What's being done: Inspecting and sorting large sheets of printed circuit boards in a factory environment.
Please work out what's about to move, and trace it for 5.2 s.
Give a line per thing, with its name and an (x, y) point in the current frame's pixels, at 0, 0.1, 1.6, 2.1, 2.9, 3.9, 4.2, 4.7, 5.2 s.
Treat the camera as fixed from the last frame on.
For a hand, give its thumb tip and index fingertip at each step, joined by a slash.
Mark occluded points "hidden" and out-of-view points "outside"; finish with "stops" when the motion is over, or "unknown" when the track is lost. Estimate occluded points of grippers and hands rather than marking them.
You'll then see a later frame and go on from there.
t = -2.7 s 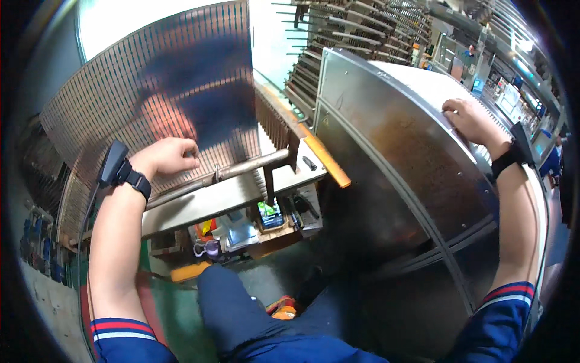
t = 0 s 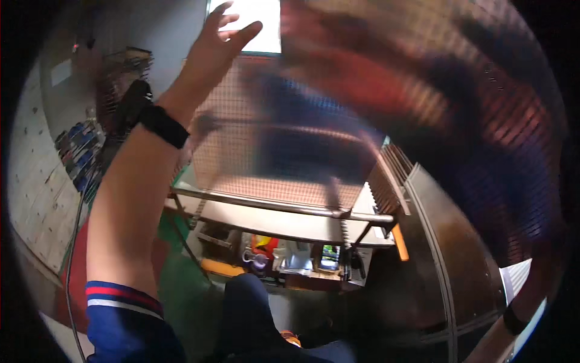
copper circuit board sheet: hidden (378, 100) (285, 133) (300, 125) stops
left hand: (261, 36)/(247, 23) (212, 37)/(209, 28) (178, 99)/(167, 103) (280, 157)/(280, 142) (307, 200)/(305, 187) (295, 194)/(296, 183) (297, 194)/(297, 182) (298, 195)/(299, 183) (292, 194)/(294, 182)

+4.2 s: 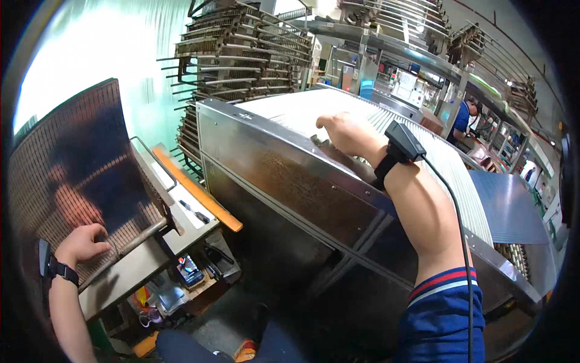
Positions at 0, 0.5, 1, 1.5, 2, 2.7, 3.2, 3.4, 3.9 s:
right hand: (330, 127)/(321, 125) (325, 131)/(330, 130) (317, 135)/(315, 119) (317, 135)/(315, 122) (319, 135)/(312, 120) (323, 140)/(321, 126) (336, 120)/(324, 87) (337, 122)/(324, 89) (335, 121)/(331, 102)

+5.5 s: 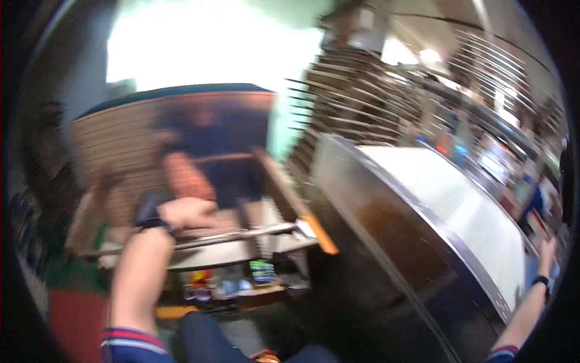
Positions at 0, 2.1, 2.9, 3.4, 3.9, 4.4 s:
copper circuit board sheet: hidden (300, 109) (180, 108) (186, 119) (184, 123) (176, 121)
left hand: (215, 228)/(206, 217) (115, 73)/(107, 58) (79, 147)/(80, 148) (76, 149)/(76, 148) (66, 143)/(55, 129) (171, 10)/outside
right hand: (543, 243)/(548, 237) (514, 142)/(487, 112) (282, 62)/(276, 69) (283, 81)/(278, 84) (386, 138)/(389, 122) (405, 176)/(406, 162)

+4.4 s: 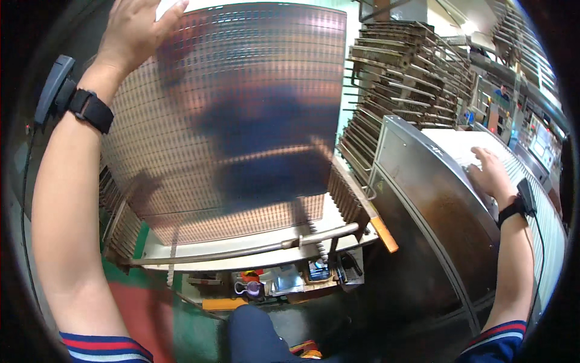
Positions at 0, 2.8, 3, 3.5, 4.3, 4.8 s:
copper circuit board sheet: (227, 113) (231, 121) (229, 124) (234, 152) (226, 150) (226, 150)
left hand: (180, 4)/outside (163, 40)/(153, 12) (158, 41)/(150, 11) (171, 115)/(170, 85) (289, 248)/(283, 240) (290, 248)/(281, 244)
right hand: (475, 167)/(476, 150) (289, 245)/(311, 240) (289, 246)/(304, 243) (295, 245)/(296, 224) (301, 248)/(300, 227) (305, 249)/(301, 239)

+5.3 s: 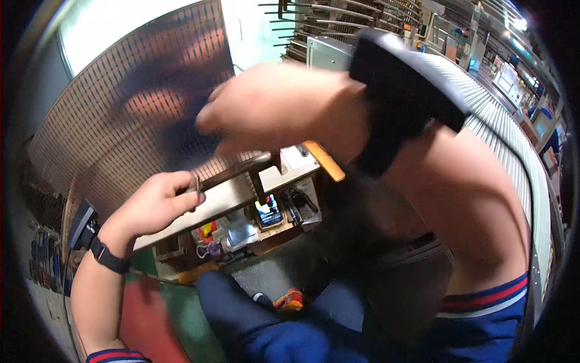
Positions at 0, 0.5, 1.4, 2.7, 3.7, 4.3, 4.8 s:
left hand: (202, 199)/(201, 199) (173, 171)/(174, 165) (185, 193)/(188, 170) (187, 198)/(189, 181) (186, 187)/(187, 171) (181, 191)/(183, 174) (180, 189)/(178, 183)
right hand: (241, 139)/(238, 120) (419, 91)/(413, 81) (422, 89)/(418, 76) (417, 114)/(403, 94) (300, 162)/(294, 159) (306, 219)/(304, 215) (344, 222)/(346, 218)

